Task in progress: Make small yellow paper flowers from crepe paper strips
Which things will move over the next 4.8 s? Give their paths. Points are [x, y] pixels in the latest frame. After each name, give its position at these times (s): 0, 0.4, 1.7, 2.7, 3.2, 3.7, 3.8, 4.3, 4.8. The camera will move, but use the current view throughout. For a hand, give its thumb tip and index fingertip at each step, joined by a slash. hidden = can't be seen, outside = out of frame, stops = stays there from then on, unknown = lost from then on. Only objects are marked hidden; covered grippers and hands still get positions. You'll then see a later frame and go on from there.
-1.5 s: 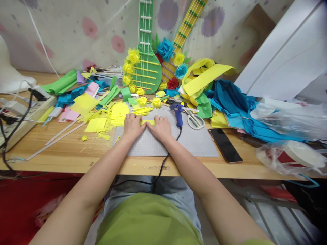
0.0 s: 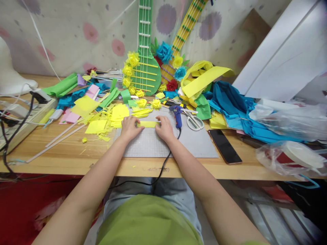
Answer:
left hand: [143, 127]/[139, 124] [142, 126]/[143, 122] [146, 128]/[146, 128] [147, 127]/[146, 128] [149, 128]/[149, 127] [150, 128]/[149, 127] [151, 129]/[149, 128] [138, 127]/[143, 122] [141, 127]/[145, 125]
right hand: [158, 125]/[156, 119] [154, 127]/[150, 120] [152, 131]/[151, 130] [153, 126]/[155, 129] [152, 126]/[155, 128] [157, 128]/[155, 124] [158, 128]/[155, 125] [159, 128]/[155, 125] [158, 129]/[153, 129]

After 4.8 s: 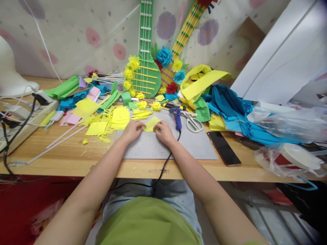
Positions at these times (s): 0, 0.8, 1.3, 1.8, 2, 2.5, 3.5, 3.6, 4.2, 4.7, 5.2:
left hand: [142, 128]/[145, 127] [150, 125]/[150, 126] [152, 130]/[154, 123] [152, 129]/[152, 122] [153, 128]/[152, 121] [151, 126]/[151, 120] [153, 127]/[152, 127] [154, 128]/[152, 127] [151, 127]/[151, 127] [151, 128]/[150, 126] [146, 128]/[150, 124]
right hand: [158, 130]/[153, 131] [159, 126]/[158, 122] [158, 129]/[155, 126] [157, 128]/[156, 124] [155, 129]/[156, 125] [155, 128]/[156, 124] [156, 129]/[154, 128] [156, 129]/[154, 128] [159, 130]/[154, 126] [155, 129]/[155, 123] [164, 129]/[160, 123]

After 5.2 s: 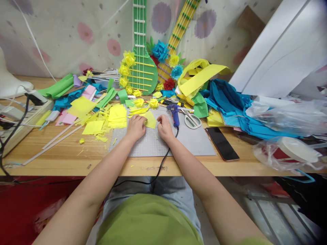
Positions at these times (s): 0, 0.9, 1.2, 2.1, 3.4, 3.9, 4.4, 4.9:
left hand: [143, 126]/[148, 121] [147, 125]/[146, 125] [146, 124]/[147, 121] [142, 123]/[143, 123] [145, 129]/[147, 126] [149, 124]/[146, 126] stops
right hand: [162, 126]/[157, 121] [164, 126]/[160, 118] [159, 127]/[154, 119] [158, 124]/[153, 118] [154, 125]/[153, 123] stops

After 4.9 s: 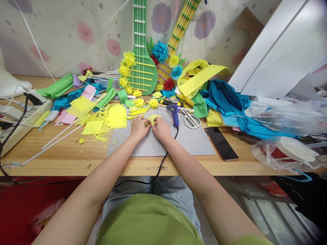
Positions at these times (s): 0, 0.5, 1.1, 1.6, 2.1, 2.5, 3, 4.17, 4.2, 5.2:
left hand: [151, 125]/[150, 125] [141, 123]/[145, 116] [144, 126]/[148, 124] [147, 128]/[151, 127] [150, 124]/[151, 121] [150, 126]/[150, 121] [151, 125]/[150, 126] [150, 128]/[150, 126] [149, 127]/[150, 126] [141, 122]/[150, 116]

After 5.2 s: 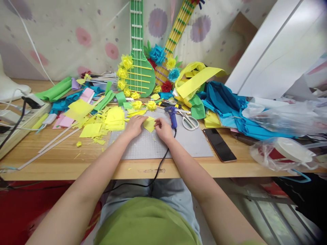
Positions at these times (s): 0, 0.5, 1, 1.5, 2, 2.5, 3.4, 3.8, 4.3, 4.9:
left hand: [139, 124]/[148, 118] [147, 121]/[148, 124] [144, 123]/[145, 121] [141, 124]/[142, 125] [142, 128]/[142, 124] [143, 125]/[142, 122] [142, 125]/[145, 126] [147, 126]/[144, 126] [139, 126]/[144, 126] [149, 121]/[151, 117]
right hand: [158, 127]/[154, 122] [161, 126]/[157, 121] [155, 127]/[151, 122] [157, 126]/[152, 121] [155, 128]/[153, 123] [155, 126]/[155, 121] [154, 125]/[154, 124] [150, 126]/[154, 124] [157, 126]/[154, 123] [159, 125]/[157, 121]

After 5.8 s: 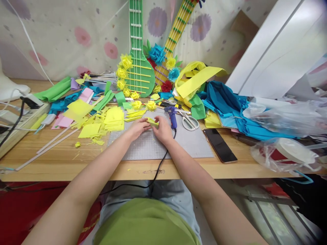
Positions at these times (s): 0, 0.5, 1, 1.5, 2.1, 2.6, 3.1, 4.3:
small yellow crepe paper piece: [152, 122] [148, 125] stops
left hand: [150, 125]/[150, 120] [141, 126]/[145, 122] [143, 128]/[144, 123] [142, 127]/[142, 122] [142, 127]/[142, 121] [141, 127]/[141, 123] [141, 127]/[143, 126] [137, 127]/[141, 125]

